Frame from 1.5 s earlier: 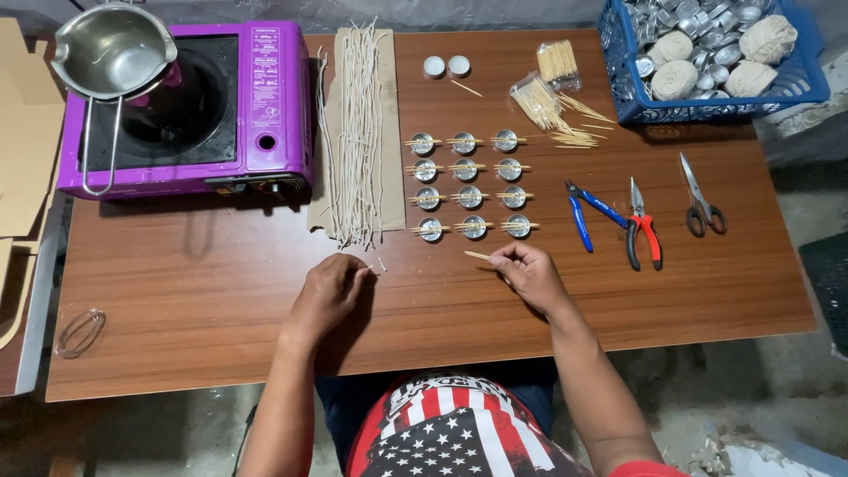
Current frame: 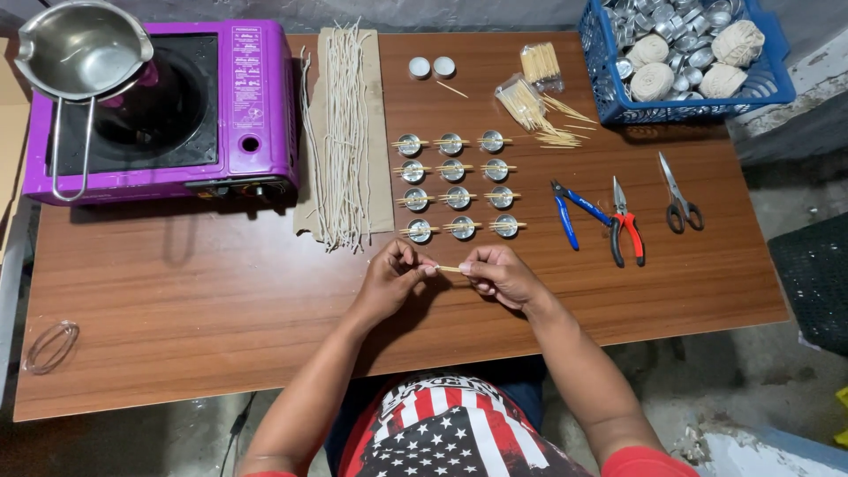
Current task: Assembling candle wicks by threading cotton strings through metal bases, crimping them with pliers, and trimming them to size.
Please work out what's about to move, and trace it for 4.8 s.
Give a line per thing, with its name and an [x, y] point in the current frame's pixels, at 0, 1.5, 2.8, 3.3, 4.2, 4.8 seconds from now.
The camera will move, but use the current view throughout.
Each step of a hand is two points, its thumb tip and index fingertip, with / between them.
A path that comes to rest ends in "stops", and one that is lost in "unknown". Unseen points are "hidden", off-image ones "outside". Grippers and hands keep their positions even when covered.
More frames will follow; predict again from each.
left hand: [431, 268]/[409, 260] [429, 287]/[430, 279] [436, 290]/[434, 285] stops

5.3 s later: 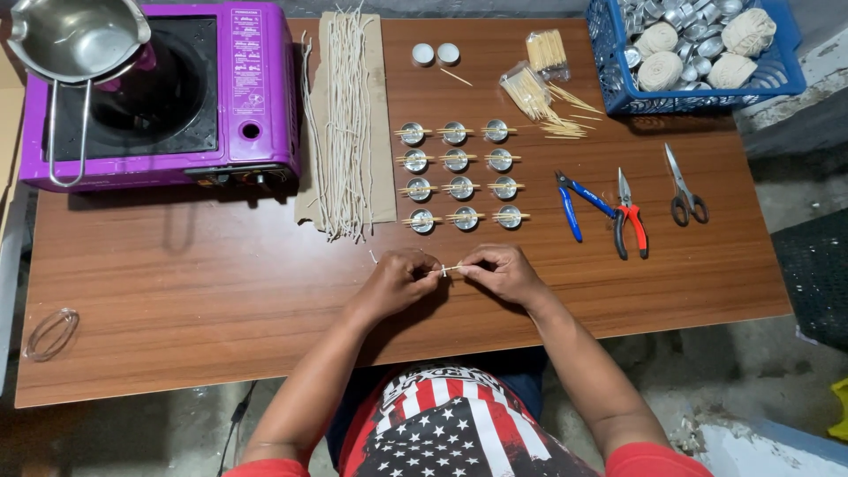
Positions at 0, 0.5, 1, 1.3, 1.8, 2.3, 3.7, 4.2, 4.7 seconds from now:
left hand: [442, 277]/[440, 273] [444, 277]/[440, 273] [437, 277]/[441, 265] [437, 274]/[441, 263] [433, 271]/[437, 260] [421, 259]/[436, 250] [433, 270]/[437, 257] [422, 265]/[428, 257] [428, 258]/[434, 252]
right hand: [458, 272]/[459, 270] [458, 273]/[459, 271] [461, 266]/[459, 259] [461, 266]/[459, 263] [460, 266]/[459, 265] [465, 260]/[467, 263] [461, 261]/[461, 262] [590, 155]/[588, 150] [630, 56]/[638, 53]

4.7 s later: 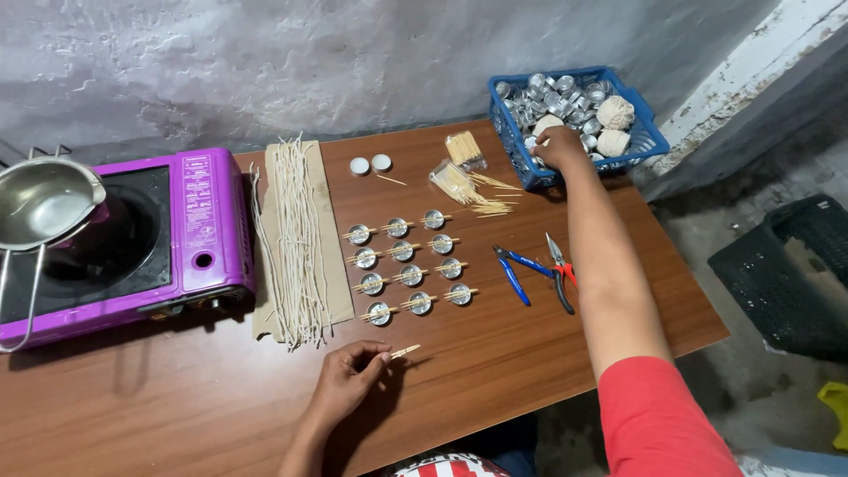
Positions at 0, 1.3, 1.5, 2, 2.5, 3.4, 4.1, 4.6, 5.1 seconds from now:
pair of wooden toothpicks: [403, 352] [374, 337] [384, 338] [371, 357] [364, 358] [373, 357] [379, 358] [381, 354] [387, 353]
short white wick piece: [404, 351] [375, 336] [386, 338] [372, 355] [365, 358] [374, 357] [380, 357] [382, 354] [388, 353]
aluminium tealight cup: hidden [566, 133] [568, 139] [559, 155] [506, 225] [481, 244] [473, 240] stops
left hand: [387, 356]/[392, 349] [363, 346]/[365, 335] [371, 346]/[373, 337] [354, 363]/[357, 354] [347, 369]/[345, 356] [357, 368]/[358, 357] [363, 367]/[365, 357] [365, 366]/[366, 354] [369, 362]/[369, 349]
right hand: [529, 150]/[535, 147] [553, 143]/[561, 119] [553, 148]/[560, 126] [549, 171]/[557, 148] [502, 242]/[513, 210] [479, 261]/[486, 235] [473, 255]/[474, 222] [502, 271]/[498, 241] [517, 267]/[514, 239]

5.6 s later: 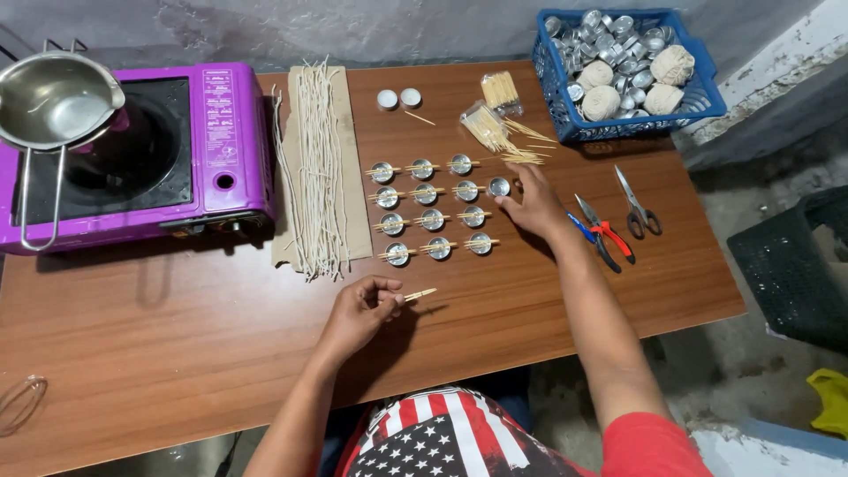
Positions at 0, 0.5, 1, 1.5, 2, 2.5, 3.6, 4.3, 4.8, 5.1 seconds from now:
pair of wooden toothpicks: [417, 294] [411, 295] [424, 289] [437, 270] [505, 187] stops
short white wick piece: [419, 294] [412, 295] [425, 289] [437, 270] [505, 187] stops
left hand: [397, 301]/[399, 286] [392, 303]/[393, 288] [404, 297]/[403, 280] [396, 294]/[395, 277] [354, 310]/[352, 302] [354, 309]/[351, 303] [335, 305]/[332, 296] [364, 301]/[361, 295] stops
right hand: [499, 202]/[508, 164] [502, 201]/[500, 164] [453, 280]/[448, 274] [453, 269]/[450, 266] [518, 188]/[518, 184] [519, 187]/[516, 183] [565, 196]/[558, 189] [546, 188]/[545, 180] [507, 151]/[510, 148] [513, 146]/[512, 146]

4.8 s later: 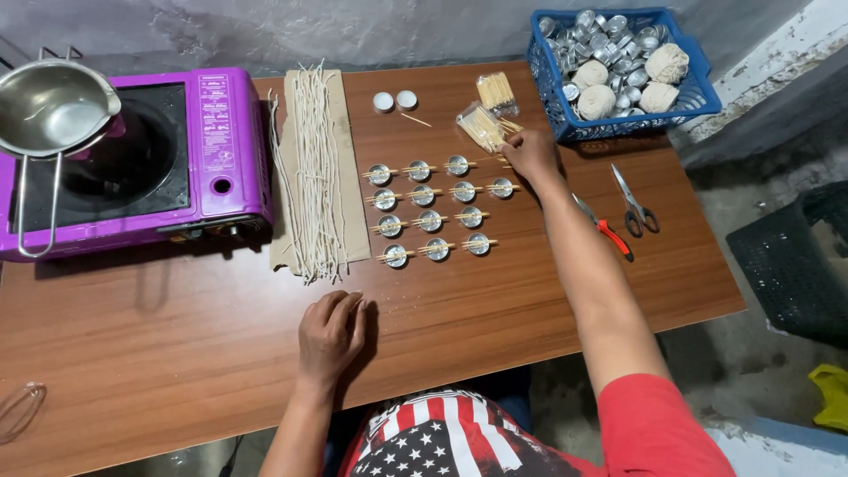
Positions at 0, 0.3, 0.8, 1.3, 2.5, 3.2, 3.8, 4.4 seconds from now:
pair of wooden toothpicks: hidden hidden hidden hidden [529, 170] [418, 274] [409, 289] [407, 290]
left hand: [363, 301]/[360, 295] [362, 299]/[360, 294] [361, 298]/[359, 293] [360, 297]/[358, 293] [347, 295]/[348, 285] [417, 283]/[413, 270] [403, 292]/[402, 283] [401, 286]/[398, 284]
right hand: [504, 151]/[506, 148] [510, 146]/[509, 145] [507, 147]/[507, 142] [514, 152]/[512, 153] [535, 174]/[530, 163] [429, 283]/[426, 275] [414, 299]/[414, 286] [412, 299]/[411, 291]

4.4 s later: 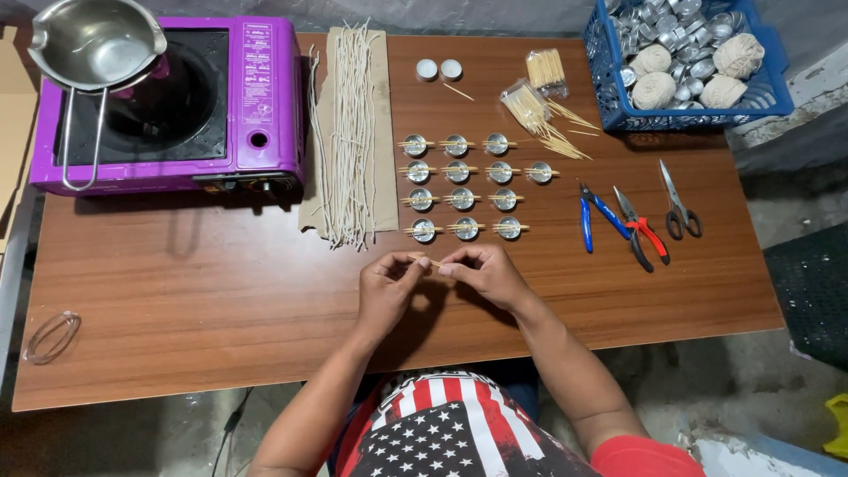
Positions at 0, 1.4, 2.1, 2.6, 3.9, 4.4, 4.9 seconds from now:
pair of wooden toothpicks: [435, 264] [437, 271] [439, 272] [435, 264] [442, 255] [456, 250] [464, 259]
left hand: [428, 259]/[426, 257] [425, 273]/[431, 266] [430, 276]/[432, 272] [423, 269]/[426, 269] [432, 257]/[435, 261] [451, 254]/[454, 256] [449, 261]/[453, 261]
right hand: [438, 273]/[438, 265] [448, 278]/[441, 267] [446, 272]/[444, 265] [465, 261]/[462, 248] [595, 218]/[597, 214] [463, 268]/[465, 263] [455, 271]/[454, 267]

